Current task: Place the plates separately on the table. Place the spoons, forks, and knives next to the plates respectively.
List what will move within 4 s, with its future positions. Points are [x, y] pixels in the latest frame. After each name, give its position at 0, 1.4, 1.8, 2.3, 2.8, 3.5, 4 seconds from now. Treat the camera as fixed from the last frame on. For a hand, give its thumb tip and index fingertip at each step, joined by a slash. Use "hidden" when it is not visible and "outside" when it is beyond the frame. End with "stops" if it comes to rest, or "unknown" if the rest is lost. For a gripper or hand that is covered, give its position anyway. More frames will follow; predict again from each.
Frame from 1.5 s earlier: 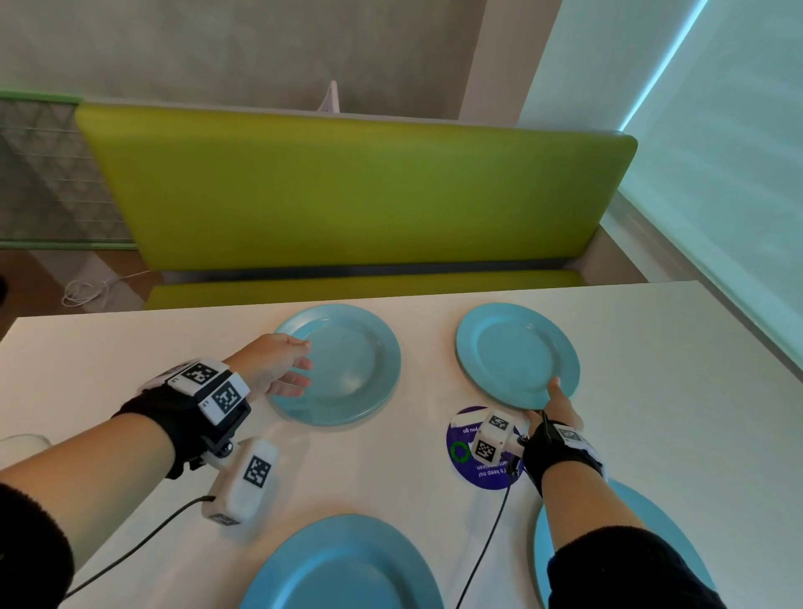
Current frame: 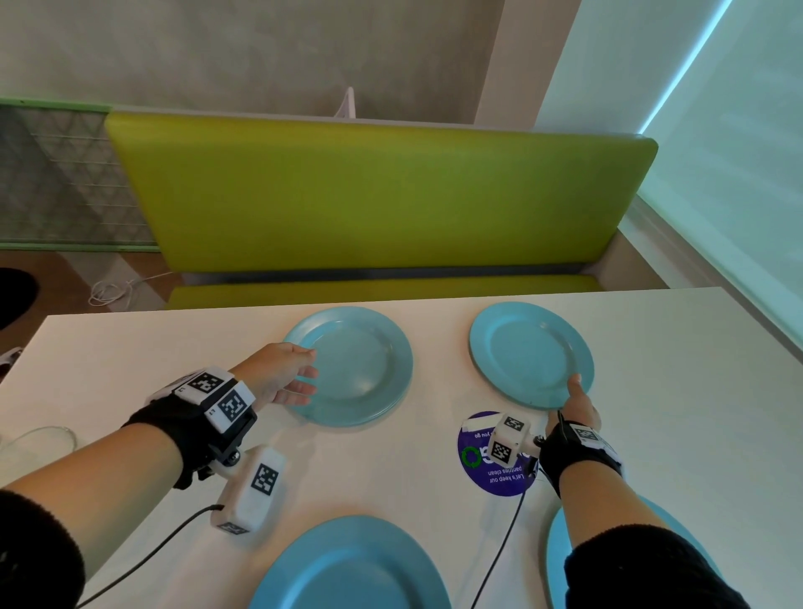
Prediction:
left hand: [316, 352]/[315, 360] [136, 596]/[143, 596] outside outside outside outside outside
right hand: [572, 369]/[565, 391] [291, 563]/[282, 576] outside outside outside outside outside

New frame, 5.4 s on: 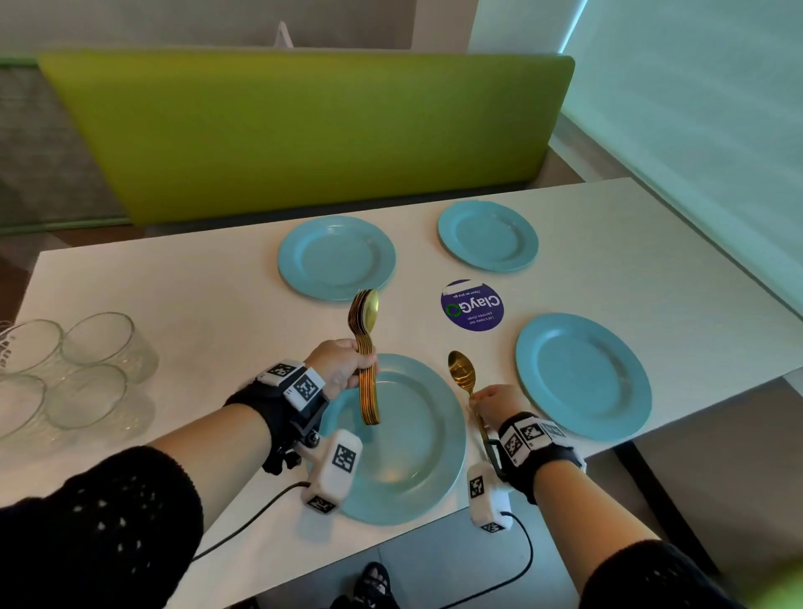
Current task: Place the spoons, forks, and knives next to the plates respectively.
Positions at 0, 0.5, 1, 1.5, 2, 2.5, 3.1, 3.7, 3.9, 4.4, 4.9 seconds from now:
bunch of gold cutlery: [366, 355] [370, 362] [377, 346] [447, 333] [481, 302] [465, 281] [470, 290] [469, 298] [469, 298] [464, 306] [414, 313]
gold spoon: [474, 404] [465, 403] [455, 408] stops
gold spoon: hidden hidden hidden hidden [515, 321] [623, 341] [621, 364] [617, 363] [616, 361] [632, 362] [632, 362]
left hand: [375, 358]/[376, 354] [376, 364]/[378, 359] [384, 349]/[384, 344] [455, 337]/[458, 332] [490, 309]/[492, 305] [472, 285]/[475, 282] [478, 295]/[481, 288] [477, 302]/[479, 296] [477, 303]/[479, 297] [472, 317]/[474, 313] [421, 328]/[427, 322]
right hand: [471, 403]/[465, 403] [467, 403]/[461, 407] [475, 376]/[481, 374] [459, 324]/[453, 330] [520, 297]/[521, 302] [637, 323]/[636, 333] [638, 344]/[636, 354] [641, 349]/[640, 365] [639, 344]/[637, 358] [480, 299]/[469, 301] [436, 315]/[424, 314]

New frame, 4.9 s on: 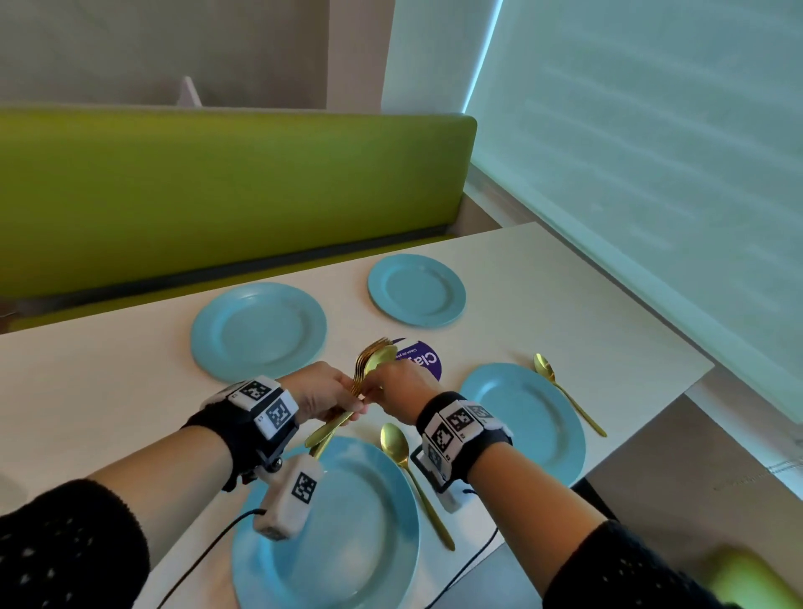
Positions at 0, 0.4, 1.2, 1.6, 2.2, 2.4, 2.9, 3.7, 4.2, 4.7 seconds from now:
bunch of gold cutlery: [350, 396] [350, 361] [338, 318] [333, 317] [336, 316] [337, 316] [336, 318] [265, 339] [246, 339] [244, 336]
gold spoon: [348, 409] [358, 379] [471, 276] [464, 280] [459, 275] [460, 276] [465, 281] stops
gold spoon: hidden hidden hidden hidden hidden hidden [371, 275] [314, 305] [332, 302] [320, 299]
left hand: [359, 412]/[364, 405] [359, 367]/[362, 365] [342, 319]/[349, 316] [338, 318]/[345, 315] [340, 320]/[347, 317] [342, 320]/[348, 316] [347, 319]/[350, 319] [277, 338]/[284, 345] [256, 335]/[265, 342] [255, 328]/[264, 336]
right hand: [374, 393]/[362, 392] [378, 358]/[370, 365] [478, 280]/[484, 281] [471, 300]/[472, 296] [471, 288]/[474, 289] [467, 280]/[470, 287] [357, 295]/[350, 299] [330, 327]/[324, 334] [343, 319]/[339, 314] [335, 325]/[337, 327]

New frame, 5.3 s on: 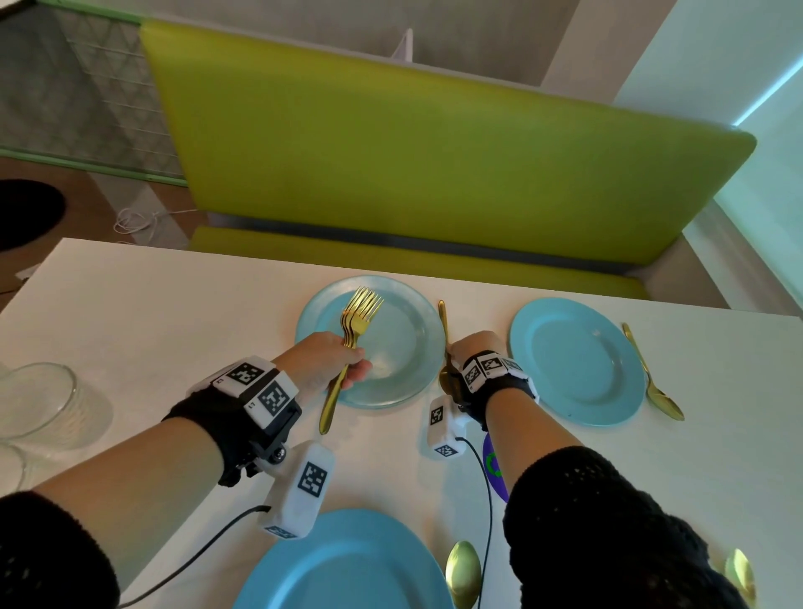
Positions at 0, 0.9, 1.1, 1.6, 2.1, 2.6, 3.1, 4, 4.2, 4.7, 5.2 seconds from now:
bunch of gold cutlery: [345, 355] [388, 381] [397, 375] [409, 376] [378, 329] [376, 335] [375, 332] [366, 349] [361, 355] [229, 461] [167, 437]
gold fork: hidden hidden hidden [415, 388] [496, 355] [498, 359] [497, 351] [504, 347] [499, 352] stops
left hand: [360, 350]/[365, 364] [394, 395]/[398, 390] [405, 390]/[408, 384] [422, 380]/[423, 377] [385, 330]/[388, 329] [385, 334]/[386, 327] [385, 334]/[382, 326] [374, 348]/[375, 342] [369, 358]/[374, 361] [263, 485]/[259, 483] [201, 454]/[194, 461]
right hand: [456, 357]/[453, 360] [400, 378]/[389, 373] [410, 373]/[402, 369] [430, 376]/[420, 374] [500, 354]/[496, 363] [498, 358]/[507, 365] [499, 355]/[510, 361] [498, 345]/[513, 359] [482, 359]/[494, 367] [282, 451]/[293, 426] [218, 441]/[210, 438]

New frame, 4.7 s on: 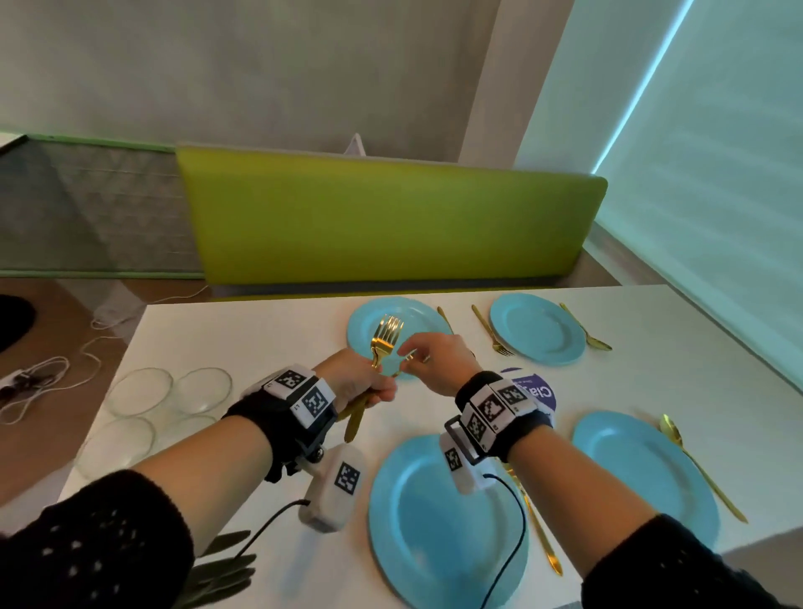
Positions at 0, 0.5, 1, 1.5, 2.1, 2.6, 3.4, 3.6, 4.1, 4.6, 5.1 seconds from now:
bunch of gold cutlery: [370, 375] [324, 376] [269, 336] [281, 330] [281, 329] [279, 329] [284, 333] [302, 339] [355, 389] [399, 417] hidden
gold fork: hidden [332, 395] [354, 345] [338, 354] [337, 342] [339, 336] [342, 342] stops
left hand: [392, 386]/[391, 383] [347, 382]/[345, 386] [271, 331]/[279, 336] [283, 323]/[291, 327] [284, 323]/[292, 327] [284, 325]/[291, 327] [287, 330]/[294, 332] [306, 336]/[313, 340] [357, 390]/[366, 388] [400, 416]/[409, 416] [438, 435]/[446, 443]
right hand: [400, 362]/[398, 354] [354, 374]/[345, 377] [358, 347]/[357, 350] [337, 345]/[348, 351] [342, 346]/[343, 350] [342, 339]/[347, 340] [353, 339]/[362, 344] [351, 339]/[365, 348] [366, 398]/[362, 400] [402, 420]/[400, 424] [531, 483]/[538, 486]

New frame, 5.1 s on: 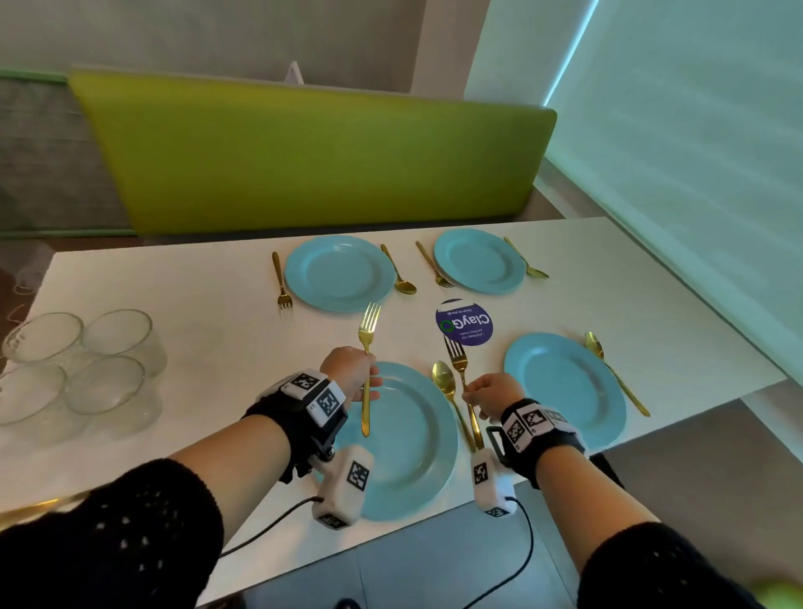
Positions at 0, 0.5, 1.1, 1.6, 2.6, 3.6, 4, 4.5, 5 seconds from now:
gold fork: [467, 390] [496, 406] [491, 396] [501, 396] [493, 401] stops
gold fork: [366, 368] [379, 366] [376, 363] [380, 364] [367, 389] [293, 462] [290, 451] [293, 451] [296, 443]
left hand: [371, 358]/[379, 364] [382, 356]/[389, 362] [379, 353]/[387, 357] [383, 355]/[391, 359] [371, 378]/[378, 383] [213, 436]/[214, 449] [169, 441]/[165, 451] [153, 448]/[149, 455] [144, 446]/[148, 452]
right hand: [462, 396]/[466, 397] [501, 405]/[503, 407] [504, 408]/[511, 407] [506, 410]/[527, 409] [446, 387]/[463, 394] [290, 468]/[295, 475] [294, 463]/[301, 463] [306, 459]/[314, 458] [304, 460]/[324, 453]

